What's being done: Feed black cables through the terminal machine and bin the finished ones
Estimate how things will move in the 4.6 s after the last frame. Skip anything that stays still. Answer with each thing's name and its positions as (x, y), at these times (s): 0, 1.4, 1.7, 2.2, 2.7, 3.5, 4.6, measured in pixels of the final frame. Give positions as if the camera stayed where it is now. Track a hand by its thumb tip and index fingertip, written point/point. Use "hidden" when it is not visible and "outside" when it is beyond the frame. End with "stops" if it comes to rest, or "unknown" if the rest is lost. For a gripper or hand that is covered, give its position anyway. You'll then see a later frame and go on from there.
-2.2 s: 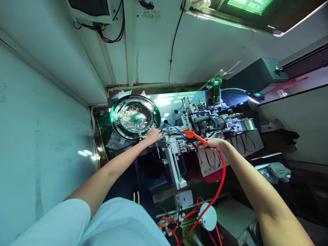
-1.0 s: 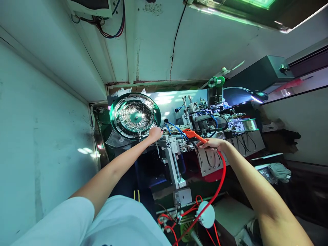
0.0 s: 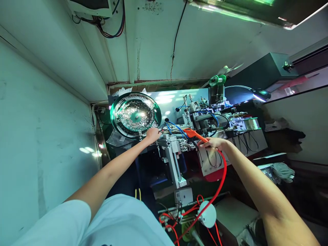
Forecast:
black tweezers: (161, 131) (159, 131) (160, 131) (163, 130) (164, 130) (156, 134) (127, 149)
left hand: (161, 134)/(157, 135) (159, 133)/(156, 135) (161, 134)/(156, 135) (162, 134)/(158, 133) (163, 135)/(161, 133) (156, 136)/(153, 138) (132, 152)/(131, 155)

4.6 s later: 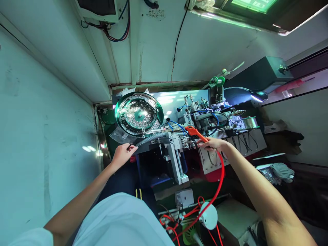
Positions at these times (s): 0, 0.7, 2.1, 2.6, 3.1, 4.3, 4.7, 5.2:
black tweezers: (132, 144) (129, 150) (164, 129) stops
left hand: (136, 148)/(135, 151) (133, 152)/(132, 155) (163, 133)/(160, 132) stops

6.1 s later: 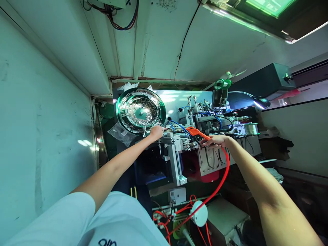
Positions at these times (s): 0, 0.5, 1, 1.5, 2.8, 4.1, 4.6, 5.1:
orange air blow gun with red hose: (194, 132) (194, 132) (194, 132) (194, 133) hidden (137, 117) (134, 115) (120, 101)
black tweezers: (165, 129) (163, 130) (158, 132) (158, 132) (111, 206) (137, 130) (138, 130) (158, 137)
black hex key: hidden hidden hidden hidden (76, 224) (123, 118) (118, 119) (105, 107)
left hand: (164, 133)/(161, 131) (162, 134)/(159, 133) (157, 134)/(156, 135) (157, 134)/(156, 135) (103, 222)/(108, 205) (137, 128)/(139, 133) (134, 133)/(137, 131) (124, 115)/(128, 113)

